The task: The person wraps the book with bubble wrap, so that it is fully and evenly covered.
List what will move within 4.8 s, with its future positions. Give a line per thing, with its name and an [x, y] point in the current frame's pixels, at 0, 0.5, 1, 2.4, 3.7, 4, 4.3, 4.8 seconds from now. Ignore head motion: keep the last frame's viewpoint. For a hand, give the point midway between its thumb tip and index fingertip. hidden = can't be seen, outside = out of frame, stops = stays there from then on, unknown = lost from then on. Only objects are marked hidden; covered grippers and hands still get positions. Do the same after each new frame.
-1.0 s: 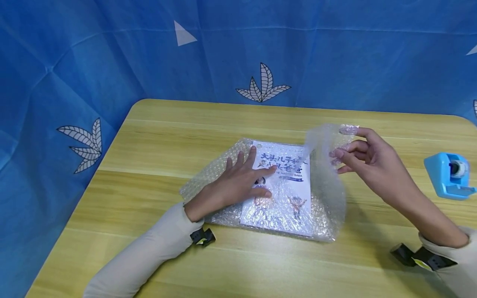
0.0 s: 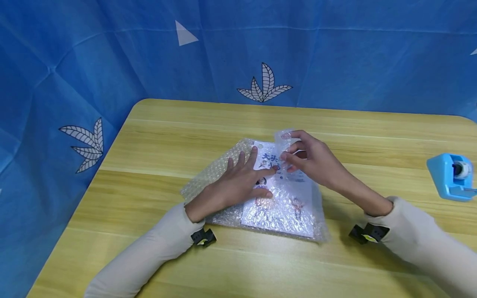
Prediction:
left hand: [276, 181] [274, 178] [270, 168] [268, 174] [263, 175] [244, 176] [218, 176] [204, 177]
right hand: [284, 147] [276, 148] [276, 153] [280, 164] unknown

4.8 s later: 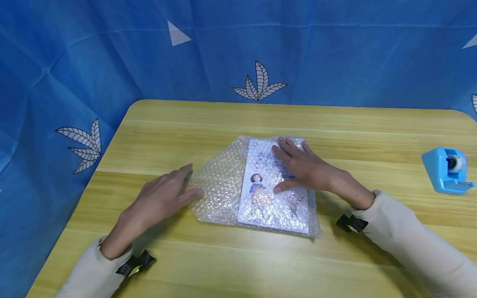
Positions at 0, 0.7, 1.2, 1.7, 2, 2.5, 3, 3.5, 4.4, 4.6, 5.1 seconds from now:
sheet of bubble wrap: hidden [258, 186] [263, 185] [273, 184] [279, 185] [279, 183] [278, 185] [278, 185] [278, 188] [278, 188] [277, 183]
left hand: [199, 176] [203, 171] [219, 161] [259, 175] [276, 191] [275, 196] [273, 197] [273, 195] [277, 199] [277, 199] [273, 187]

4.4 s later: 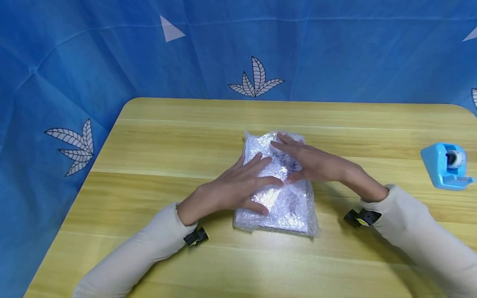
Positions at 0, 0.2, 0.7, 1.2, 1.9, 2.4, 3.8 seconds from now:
left hand: [276, 199] [276, 199] [272, 187] [271, 185] [266, 179] stops
right hand: [280, 161] [281, 160] [284, 170] [285, 170] unknown

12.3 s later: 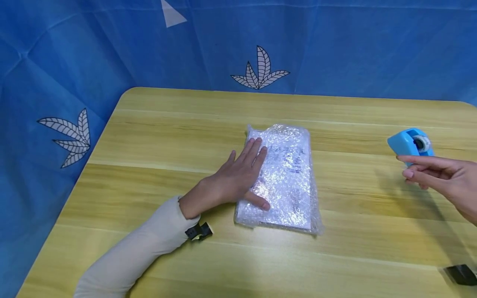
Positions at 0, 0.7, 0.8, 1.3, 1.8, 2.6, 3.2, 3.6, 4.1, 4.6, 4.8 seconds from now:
piece of clear tape: [402, 166] [389, 162] [384, 165] [374, 160] [343, 153] [305, 150] [287, 152] [278, 152] [277, 155] stops
right hand: [403, 161] [386, 162] [383, 164] [373, 161] [342, 152] [306, 150] [290, 151] [280, 152] [279, 155] stops

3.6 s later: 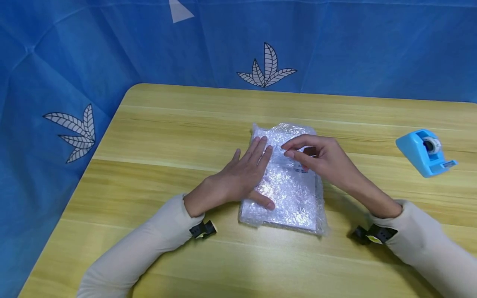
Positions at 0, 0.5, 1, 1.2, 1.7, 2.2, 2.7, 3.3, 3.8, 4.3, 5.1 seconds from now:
right hand: [286, 151] [285, 155] [284, 157] [284, 157] [284, 151] [286, 149] [287, 148] [286, 148] [286, 154] [285, 157] [283, 160]

